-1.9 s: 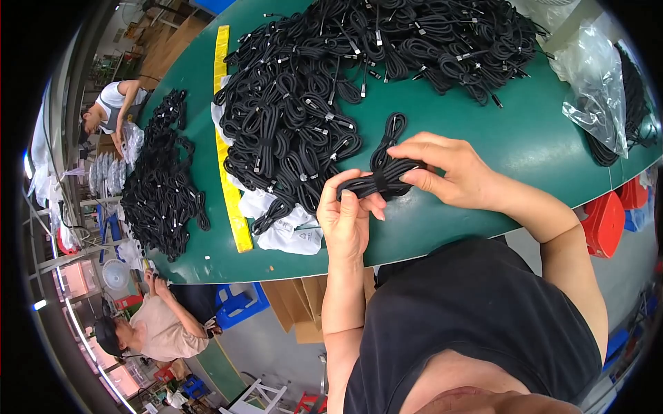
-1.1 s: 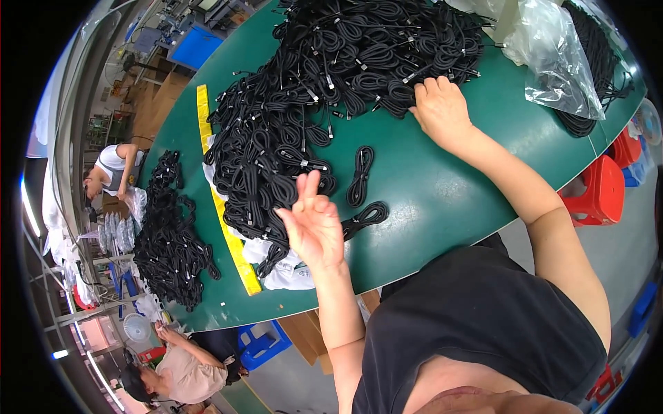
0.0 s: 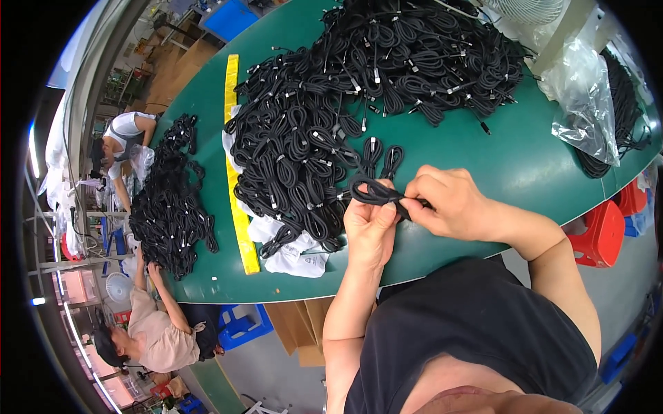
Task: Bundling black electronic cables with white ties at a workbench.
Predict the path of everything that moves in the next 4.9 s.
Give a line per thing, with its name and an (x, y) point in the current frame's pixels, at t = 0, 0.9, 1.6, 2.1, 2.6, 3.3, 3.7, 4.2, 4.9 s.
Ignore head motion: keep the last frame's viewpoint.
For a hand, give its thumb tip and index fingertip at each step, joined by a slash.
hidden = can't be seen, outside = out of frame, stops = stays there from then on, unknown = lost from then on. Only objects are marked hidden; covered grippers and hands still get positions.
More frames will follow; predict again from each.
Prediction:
coiled black cable: (387, 197) (379, 196) (376, 224) (366, 216) (370, 211) (408, 207) hidden hidden hidden
left hand: (388, 209)/(377, 188) (363, 193)/(387, 179) (374, 246)/(372, 203) (373, 227)/(365, 204) (382, 223)/(372, 200) (388, 215)/(411, 211) (268, 167)/(295, 143) (397, 208)/(388, 181) (394, 205)/(386, 184)
right hand: (409, 205)/(418, 199) (420, 203)/(403, 177) (409, 209)/(403, 194) (415, 215)/(414, 208) (408, 212)/(404, 194) (394, 174)/(401, 169) (314, 99)/(304, 76) (390, 97)/(384, 76) (319, 78)/(285, 69)

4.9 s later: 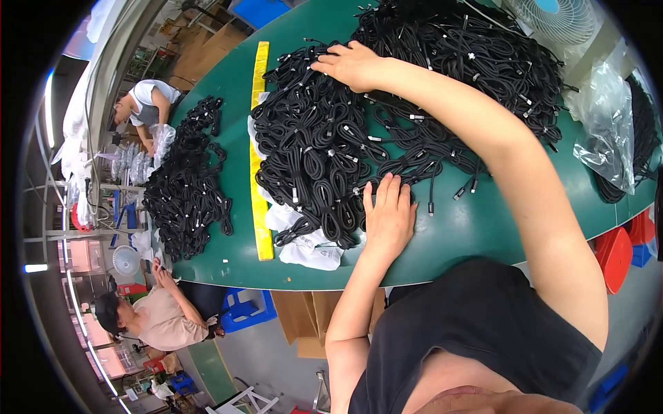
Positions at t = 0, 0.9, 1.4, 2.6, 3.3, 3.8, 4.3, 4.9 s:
coiled black cable with white tie: hidden (466, 117) (433, 197) (399, 198) (405, 216) (411, 233) (411, 231) (393, 204)
left hand: (412, 208)/(407, 186) (413, 204)/(411, 188) (423, 194)/(433, 171) (405, 208)/(408, 186) (414, 231)/(410, 207) (417, 245)/(417, 225) (419, 231)/(428, 230) (389, 212)/(393, 185)
right hand: (348, 76)/(315, 63) (485, 111)/(466, 102) (459, 206)/(432, 191) (426, 218)/(431, 210) (448, 209)/(436, 195) (449, 230)/(446, 219) (438, 230)/(433, 219) (417, 238)/(425, 231)

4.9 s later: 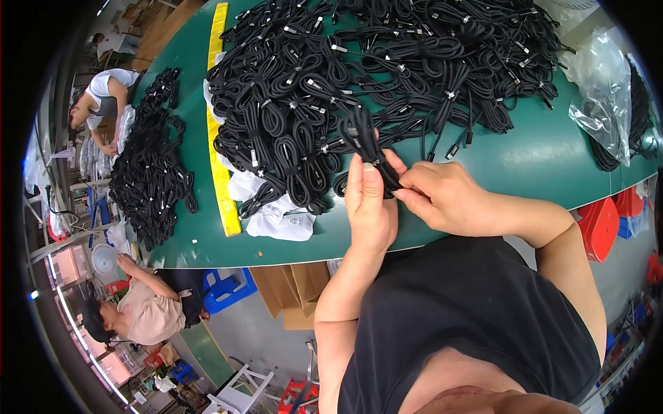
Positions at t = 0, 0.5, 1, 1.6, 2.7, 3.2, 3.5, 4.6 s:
coiled black cable with white tie: (373, 157) (395, 182) (385, 172) (415, 199) hidden hidden hidden hidden
coiled black cable with white tie: hidden hidden hidden hidden (378, 123) (380, 157) (379, 168) (407, 178)
left hand: (369, 168)/(373, 135) (398, 187)/(407, 171) (332, 170)/(363, 173) (406, 196)/(427, 205) (389, 156)/(382, 124) (363, 165)/(366, 136) (367, 174)/(366, 138) (401, 194)/(395, 158)
right hand: (404, 198)/(413, 189) (417, 153)/(388, 139) (400, 126)/(390, 143) (410, 128)/(394, 134) (405, 142)/(399, 115) (416, 178)/(405, 152) (416, 180)/(411, 163) (413, 182)/(397, 142)

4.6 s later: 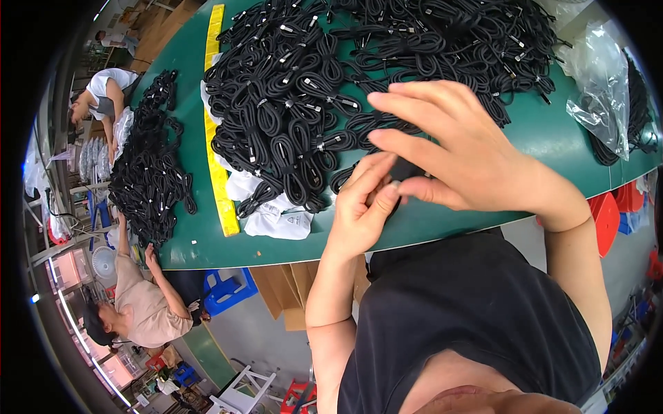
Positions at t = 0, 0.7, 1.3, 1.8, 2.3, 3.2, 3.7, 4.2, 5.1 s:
coiled black cable with white tie: (402, 174) (354, 175) (375, 182) (374, 183) (398, 156) (284, 97) hidden hidden hidden
bunch of coiled black cables: hidden (378, 126) (378, 126) (378, 126) (378, 126) (378, 126) (388, 135) (302, 13) hidden
left hand: (397, 190)/(390, 155) (348, 188)/(361, 157) (375, 194)/(370, 166) (369, 192)/(388, 166) (404, 198)/(372, 160) (305, 139)/(301, 115) (359, 167)/(357, 153) (381, 193)/(382, 182) (396, 185)/(383, 149)
right hand: (408, 177)/(390, 137) (410, 209)/(387, 180) (412, 187)/(412, 176) (412, 191)/(402, 153) (398, 93)/(379, 92) (395, 112)/(390, 96) (419, 143)/(406, 121) (313, 39)/outside (420, 142)/(404, 112)

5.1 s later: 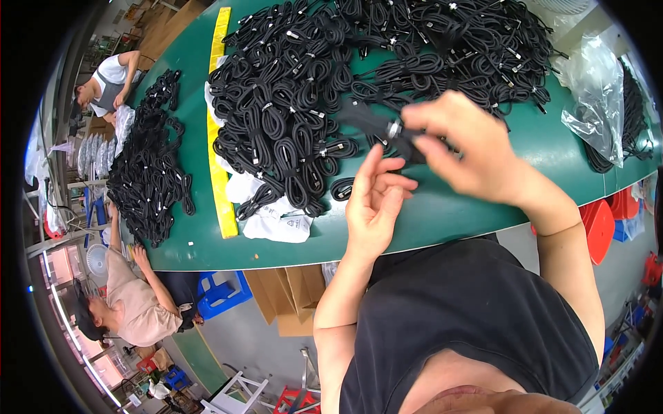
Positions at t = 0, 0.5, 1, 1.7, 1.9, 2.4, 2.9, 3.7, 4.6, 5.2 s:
coiled black cable with white tie: (387, 128) (372, 190) (372, 179) (397, 187) (395, 179) (389, 179) (399, 168) (371, 179) (404, 183) (380, 168)
left hand: (399, 189)/(387, 153) (378, 214)/(386, 171) (378, 194)/(384, 161) (398, 194)/(409, 172) (385, 185)/(390, 166) (343, 172)/(377, 164) (392, 179)/(393, 169) (376, 188)/(372, 171) (356, 204)/(380, 160) (348, 194)/(352, 170)
right hand: (424, 146)/(411, 117) (425, 203)/(426, 188) (422, 199)/(423, 191) (392, 192)/(383, 134) (401, 157)/(389, 150) (393, 169)/(411, 143) (385, 156)/(396, 126) (417, 186)/(415, 172) (421, 193)/(410, 174) (404, 143)/(392, 144)

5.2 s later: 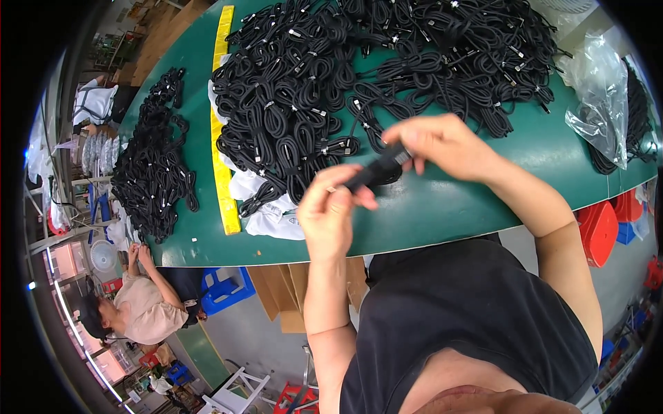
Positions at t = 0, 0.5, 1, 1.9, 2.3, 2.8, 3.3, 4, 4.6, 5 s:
coiled black cable with white tie: hidden (414, 147) (358, 156) (380, 155) (372, 150) (386, 171) (377, 168) (369, 178) (388, 192) (377, 185)
left hand: (345, 194)/(349, 171) (337, 153)/(320, 124) (353, 168)/(360, 137) (379, 167)/(378, 143) (365, 164)/(376, 141) (392, 194)/(377, 160) (327, 182)/(352, 154) (383, 194)/(375, 161) (376, 194)/(404, 170) (321, 168)/(371, 178)
right hand: (401, 143)/(389, 144) (421, 133)/(402, 120) (406, 194)/(411, 178) (399, 185)/(413, 175) (398, 187)/(404, 169) (400, 152)/(384, 125) (402, 148)/(405, 140) (401, 191)/(405, 179) (386, 142)/(360, 133) (395, 153)/(376, 145)

